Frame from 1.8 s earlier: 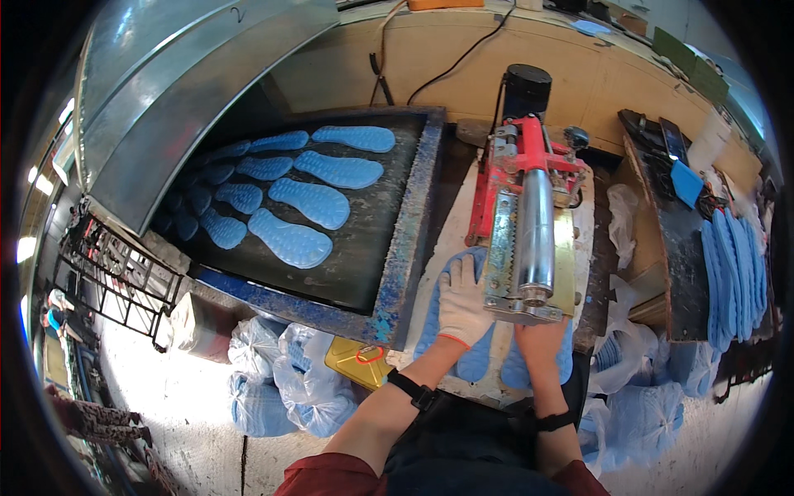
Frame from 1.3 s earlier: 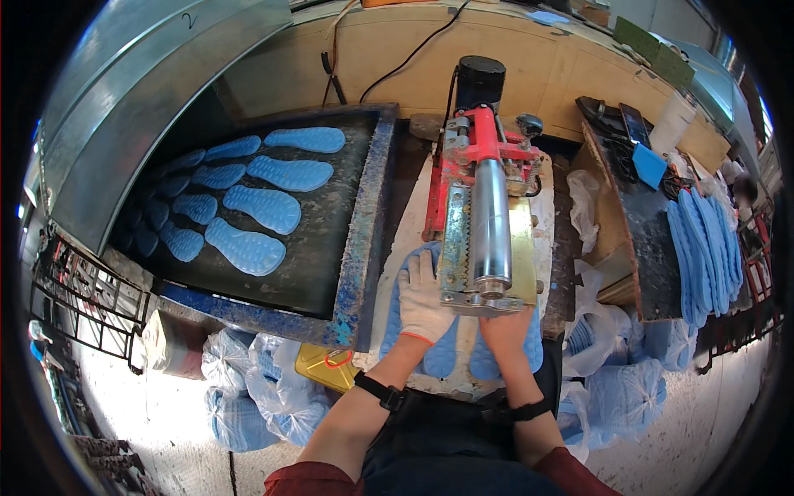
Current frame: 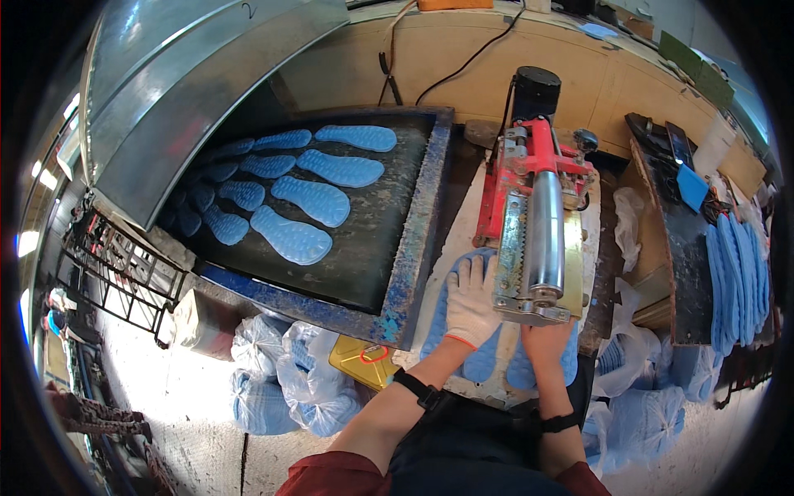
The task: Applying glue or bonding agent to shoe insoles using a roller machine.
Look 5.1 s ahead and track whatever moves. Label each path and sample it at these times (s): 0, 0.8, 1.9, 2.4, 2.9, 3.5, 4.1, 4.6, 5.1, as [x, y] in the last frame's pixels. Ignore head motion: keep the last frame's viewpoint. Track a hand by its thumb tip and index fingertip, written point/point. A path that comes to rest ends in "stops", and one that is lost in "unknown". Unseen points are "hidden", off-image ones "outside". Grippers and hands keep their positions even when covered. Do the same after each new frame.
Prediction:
blue foam insole: [569, 353] [569, 353] [569, 353] [569, 353] [569, 353] [576, 324] [589, 303] [567, 249] [555, 244]
left hand: [502, 297]/[489, 260] [484, 290]/[486, 280] [482, 288]/[476, 267] [487, 291]/[482, 277] [488, 288]/[480, 269] [500, 296]/[488, 267] [439, 266]/[429, 237] [442, 213]/[450, 170] [467, 218]/[469, 187]
right hand: [526, 311]/[542, 292] [521, 314]/[532, 297] [513, 309]/[529, 301] [514, 308]/[528, 293] [513, 307]/[528, 293] [521, 322]/[548, 295] [582, 305]/[587, 288] [587, 289]/[605, 249] [539, 324]/[547, 315]

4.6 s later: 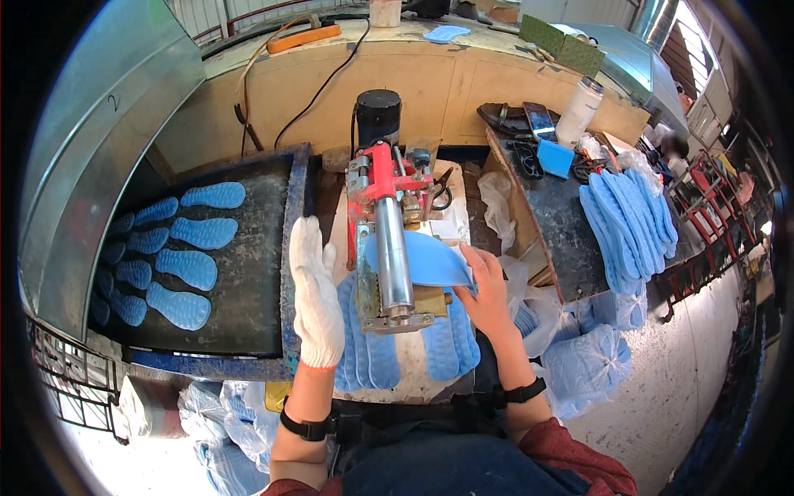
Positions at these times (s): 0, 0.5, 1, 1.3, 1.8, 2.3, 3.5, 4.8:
blue foam insole: [422, 259] [400, 264] [345, 281] [319, 339] [265, 302] [240, 304] stops
blue foam insole: hidden hidden hidden hidden [459, 284] [453, 251] [355, 282] [251, 261]
left hand: [292, 270]/[299, 223] [322, 260]/[325, 226] [322, 293]/[353, 280] [275, 320]/[315, 299] [230, 300]/[234, 299] [277, 291]/[283, 247] [325, 296]/[352, 279] [287, 255]/[239, 249]
right hand: [460, 282]/[464, 245] [431, 321]/[436, 311] [393, 322]/[388, 304] [405, 319]/[407, 299] [450, 298]/[449, 282] [486, 270]/[470, 247] [444, 320]/[443, 297] [442, 322]/[442, 300]

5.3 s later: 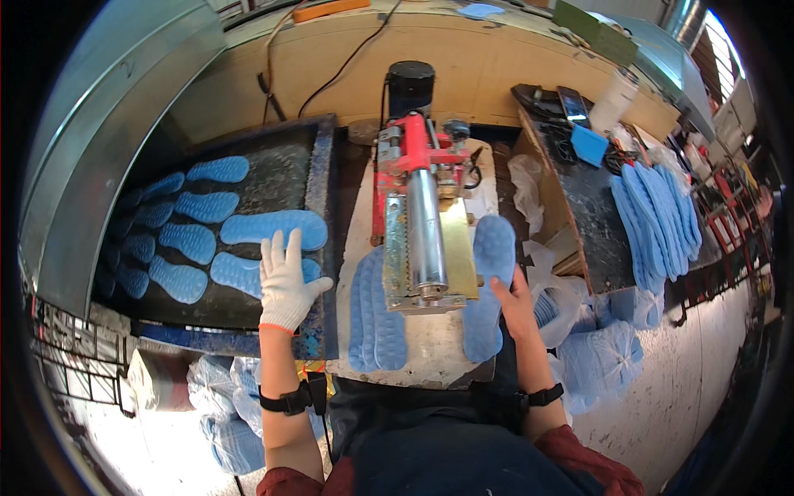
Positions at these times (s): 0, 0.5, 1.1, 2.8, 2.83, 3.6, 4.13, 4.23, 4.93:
blue foam insole: [490, 279] [459, 233] [431, 234] [286, 186] [284, 184] [271, 187] stops
blue foam insole: hidden hidden hidden [465, 308] [465, 306] [454, 219] [436, 228] [425, 230] [349, 310]
left hand: [328, 286]/[296, 231] [333, 264]/[343, 197] [354, 233]/[361, 198] [250, 179]/[248, 174] [253, 188]/[252, 179] [304, 247]/[324, 208] [359, 204]/[362, 170] [352, 206]/[358, 182] [282, 256]/[333, 248]
right hand: [494, 279]/[492, 265] [493, 256]/[486, 224] [453, 300]/[453, 280] [468, 287]/[470, 276] [468, 287]/[470, 275] [489, 245]/[470, 215] [482, 276]/[487, 248] [465, 290]/[467, 266] [456, 300]/[461, 279]

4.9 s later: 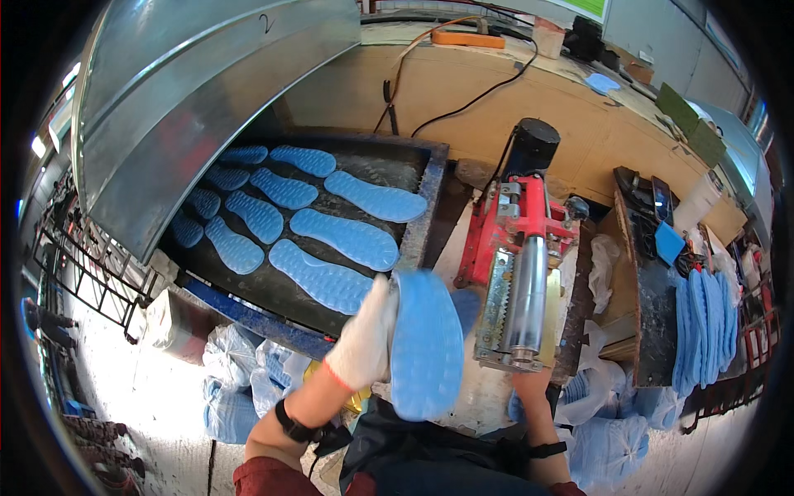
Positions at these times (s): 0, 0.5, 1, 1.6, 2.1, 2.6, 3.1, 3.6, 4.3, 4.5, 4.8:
blue foam insole: [426, 343] [386, 159] [372, 159] stops
blue foam insole: hidden hidden [566, 374] [544, 393] [503, 410] [550, 290] [562, 302] [557, 338] [512, 412] [567, 397] [568, 379]
left hand: [382, 274]/[431, 281] [355, 144]/[370, 162] [450, 307]/[432, 281] [446, 319]/[442, 295] [467, 349]/[468, 334] [477, 280]/[482, 247] [480, 278]/[501, 254] [462, 321]/[484, 299] [408, 334]/[408, 298] [393, 295]/[397, 271] [384, 281]/[389, 264]
right hand: [511, 358]/[521, 339] [509, 362]/[523, 342] [516, 348]/[538, 332] [502, 342]/[523, 323] [498, 358]/[491, 351] [511, 355]/[512, 353] [509, 356]/[510, 354] [508, 354]/[509, 355] [472, 397]/[469, 370] [500, 371]/[507, 343] [495, 352]/[510, 334]

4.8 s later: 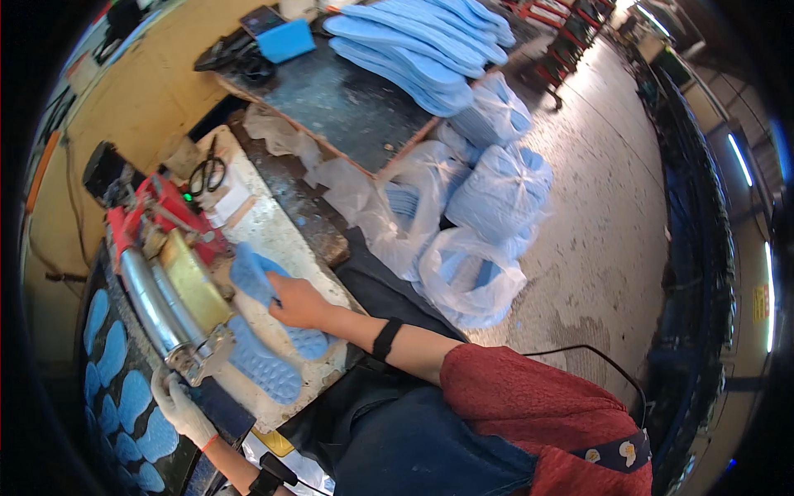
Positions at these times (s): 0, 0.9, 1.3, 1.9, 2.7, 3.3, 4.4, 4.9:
blue foam insole: [273, 291] [294, 289] [307, 307] [308, 309] stops
left hand: [171, 379]/[161, 365] [172, 376]/[145, 368] [178, 370]/[167, 364] [181, 369]/[170, 361] [185, 367]/[169, 353] [191, 364]/[160, 353] [190, 370]/[186, 381] [190, 369]/[183, 377]
right hand: [274, 302]/[266, 276] [286, 299]/[283, 268] [291, 286]/[284, 262] [292, 286]/[283, 264] [292, 286]/[283, 261] [290, 286]/[283, 264] stops

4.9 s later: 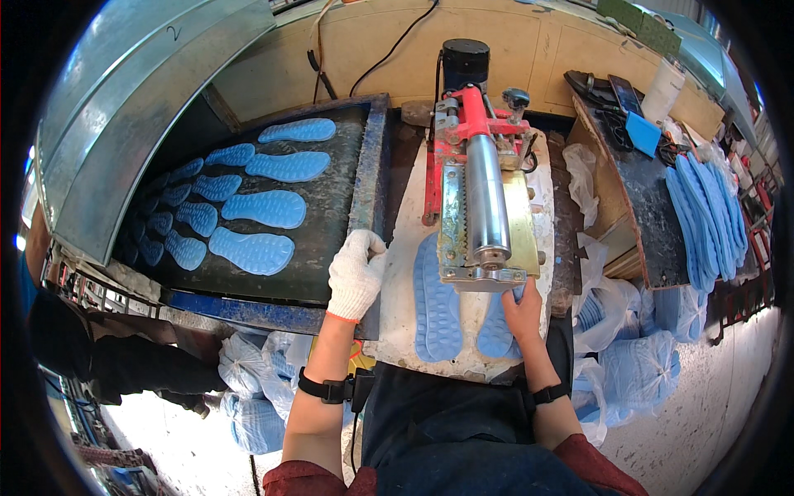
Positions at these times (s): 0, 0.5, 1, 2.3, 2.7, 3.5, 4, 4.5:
blue foam insole: [500, 320] [500, 317] [503, 295] [498, 313] [511, 293] [512, 216] [494, 214] [428, 225]
blue foam insole: hidden hidden hidden hidden hidden [516, 317] [516, 317] [508, 335]
left hand: [383, 252]/[373, 250] [378, 253]/[372, 249] [371, 243]/[373, 254] [383, 246]/[377, 220] [379, 245]/[371, 220] [387, 191]/[396, 142] [399, 204]/[398, 174] [398, 247]/[430, 234]
right hand: [507, 289]/[517, 274] [502, 292]/[510, 275] [497, 290]/[510, 275] [506, 290]/[516, 272] [516, 284]/[522, 261] [552, 247]/[556, 214] [512, 282]/[512, 276] [505, 290]/[505, 284]

